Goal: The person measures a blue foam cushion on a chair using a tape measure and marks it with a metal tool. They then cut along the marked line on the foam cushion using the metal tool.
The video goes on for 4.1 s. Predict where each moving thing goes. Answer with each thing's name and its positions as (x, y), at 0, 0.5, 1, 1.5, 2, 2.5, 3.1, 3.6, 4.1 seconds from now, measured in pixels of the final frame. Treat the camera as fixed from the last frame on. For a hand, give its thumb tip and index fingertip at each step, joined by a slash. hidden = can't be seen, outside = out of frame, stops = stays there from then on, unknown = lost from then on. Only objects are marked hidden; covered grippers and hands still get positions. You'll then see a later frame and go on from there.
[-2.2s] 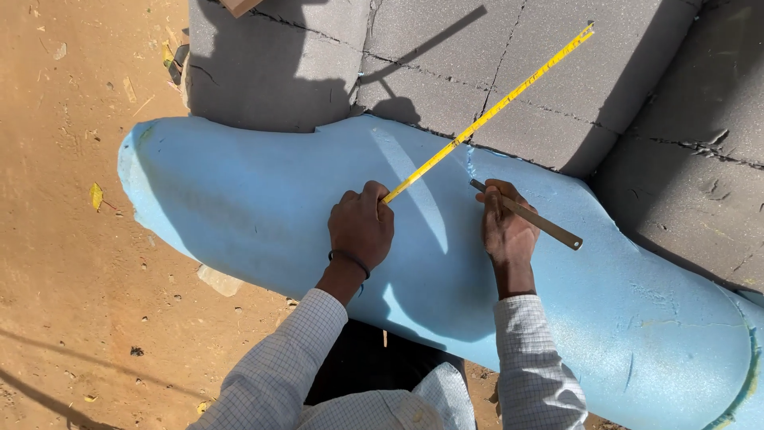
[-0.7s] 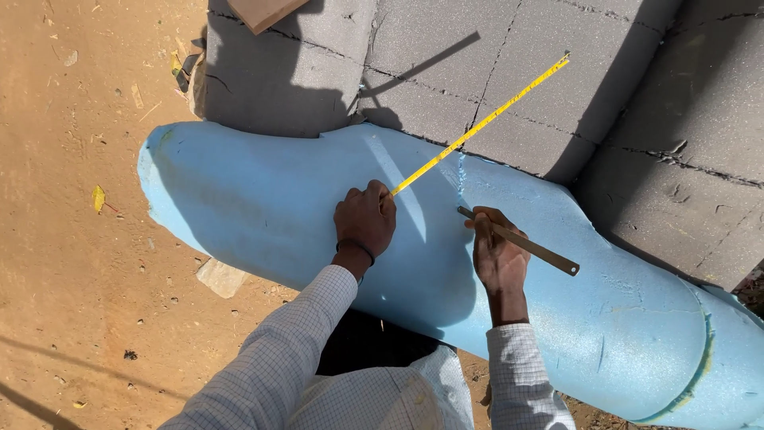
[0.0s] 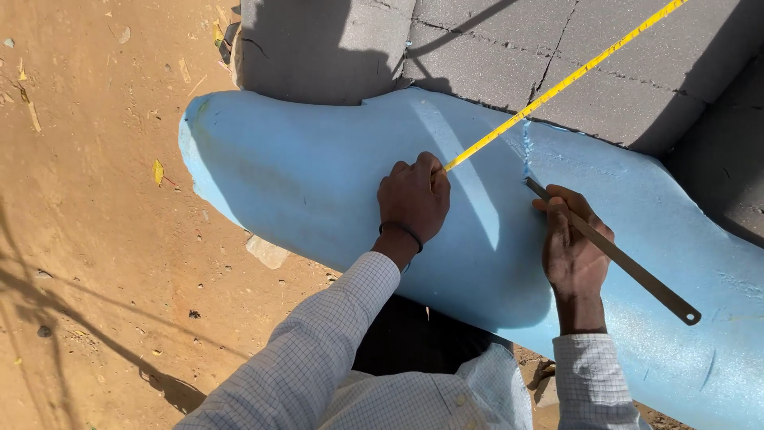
yellow tape measure: (531, 107) (519, 111) (534, 100) (535, 100) stops
metal hacksaw blade: (611, 251) (609, 238) (615, 236) (601, 213) (607, 205) (611, 263) (599, 286) (575, 312) (542, 329)
right hand: (560, 199)/(543, 184) (551, 186)/(542, 179) (561, 190)/(546, 175) (555, 185)/(542, 175) (566, 181)/(551, 168) (558, 218)/(539, 206) (558, 231)/(544, 214) (545, 248)/(536, 232) (529, 264)/(525, 245)

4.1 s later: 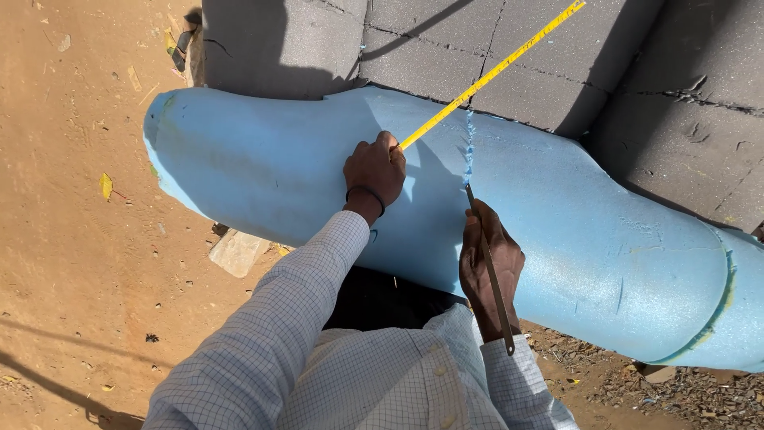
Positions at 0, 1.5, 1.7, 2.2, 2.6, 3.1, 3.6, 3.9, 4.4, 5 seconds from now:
yellow tape measure: (475, 87) (477, 85) (477, 82) (464, 99) (453, 127) (456, 138) (453, 144) (452, 147) (453, 151) (462, 149)
metal hacksaw blade: (491, 270) (474, 297) (474, 298) (460, 309) (458, 300) (448, 323) (444, 346) (448, 319) (443, 326) (433, 355)
left hand: (397, 150)/(396, 154) (396, 152)/(395, 154) (396, 152)/(394, 154) (397, 154)/(395, 155) (401, 191)/(401, 191) (402, 194)/(402, 193) (404, 194)/(402, 192) stops
right hand: (475, 216)/(472, 204) (465, 240)/(463, 224) (461, 246)/(464, 231) (459, 255)/(464, 233) (458, 251)/(466, 226) (448, 272)/(457, 246) (441, 294)/(450, 267) (446, 275)/(456, 249) (442, 284)/(452, 258) (433, 309)/(446, 281)

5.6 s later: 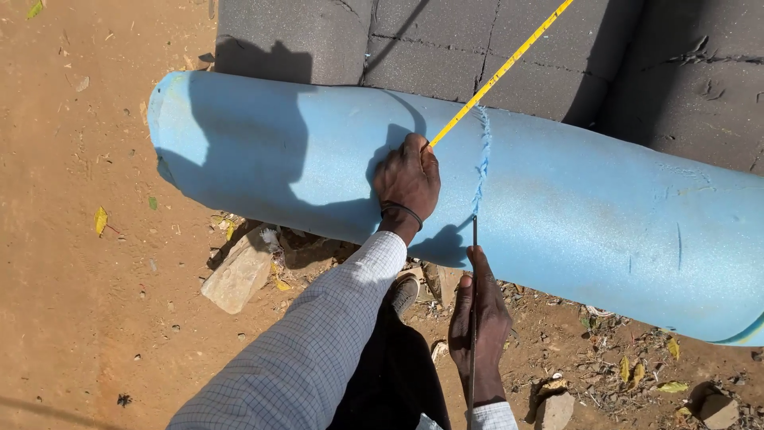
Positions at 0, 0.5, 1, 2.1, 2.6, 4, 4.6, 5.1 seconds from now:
yellow tape measure: (492, 81) (472, 140) (467, 144) (450, 172) (451, 174) (484, 191) (485, 191) (481, 197)
metal hacksaw blade: (473, 325) (464, 343) (454, 333) (442, 350) (449, 356) (446, 326) (446, 328) (444, 318)
left hand: (425, 150)/(425, 148) (425, 191)/(425, 189) (424, 193)/(424, 189) (424, 199)/(424, 196) (425, 199)/(424, 197) (430, 241)/(430, 240) stops
right hand: (468, 278)/(478, 245) (461, 281)/(472, 251) (452, 289)/(466, 257) (440, 319)/(452, 287) (440, 324)/(451, 303) (450, 302)/(452, 302) (451, 307)/(453, 303) (448, 301)/(449, 299)

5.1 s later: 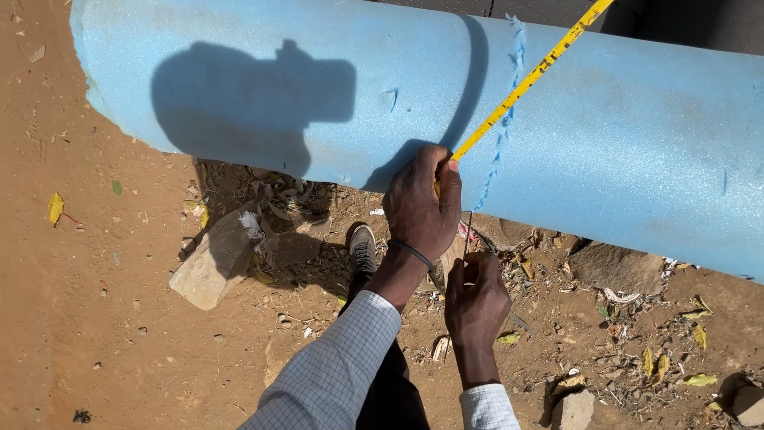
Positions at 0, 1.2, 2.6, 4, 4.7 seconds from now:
yellow tape measure: (522, 88) (511, 99) (523, 76) outside outside
metal hacksaw blade: (462, 284) (463, 274) (470, 281) (696, 138) (655, 114)
left hand: (451, 164)/(451, 164) (452, 164)/(451, 163) (449, 163)/(448, 163) (430, 76)/(425, 79) (443, 78)/(434, 81)
right hand: (466, 262)/(467, 259) (467, 247)/(469, 249) (480, 253)/(479, 251) (667, 93)/(655, 128) (647, 72)/(634, 125)

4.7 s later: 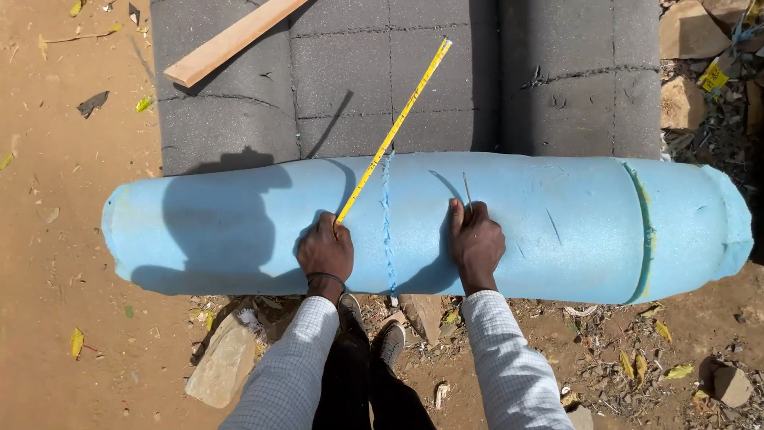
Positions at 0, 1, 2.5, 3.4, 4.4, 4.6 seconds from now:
yellow tape measure: (384, 146) (374, 137) (316, 213) (271, 239) outside outside
metal hacksaw blade: (472, 217) (479, 218) (337, 309) (302, 391) outside outside
left hand: (338, 223)/(335, 223) (328, 222)/(332, 228) (297, 327)/(312, 329) (264, 390)/(279, 392) outside outside
right hand: (455, 197)/(466, 223) (460, 193)/(473, 227) (298, 295)/(306, 301) (246, 349)/(258, 364) outside outside

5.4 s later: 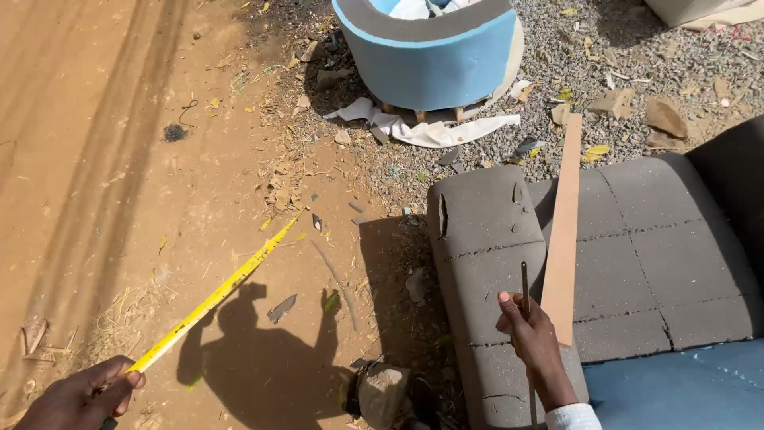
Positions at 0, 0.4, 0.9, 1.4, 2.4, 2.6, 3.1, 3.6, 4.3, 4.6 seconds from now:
yellow tape measure: (203, 309) (347, 174) (347, 77) (459, 10) outside outside outside outside outside outside
metal hacksaw blade: (529, 340) (352, 200) (352, 87) (458, 22) outside outside outside outside outside outside
left hand: (244, 312)/(250, 323) (307, 210)/(310, 221) (311, 99)/(306, 110) (425, 15)/(418, 29) outside outside outside outside outside outside
right hand: (485, 236)/(483, 258) (354, 165)/(357, 180) (348, 64)/(348, 76) (463, 1)/(459, 9) outside outside outside outside outside outside

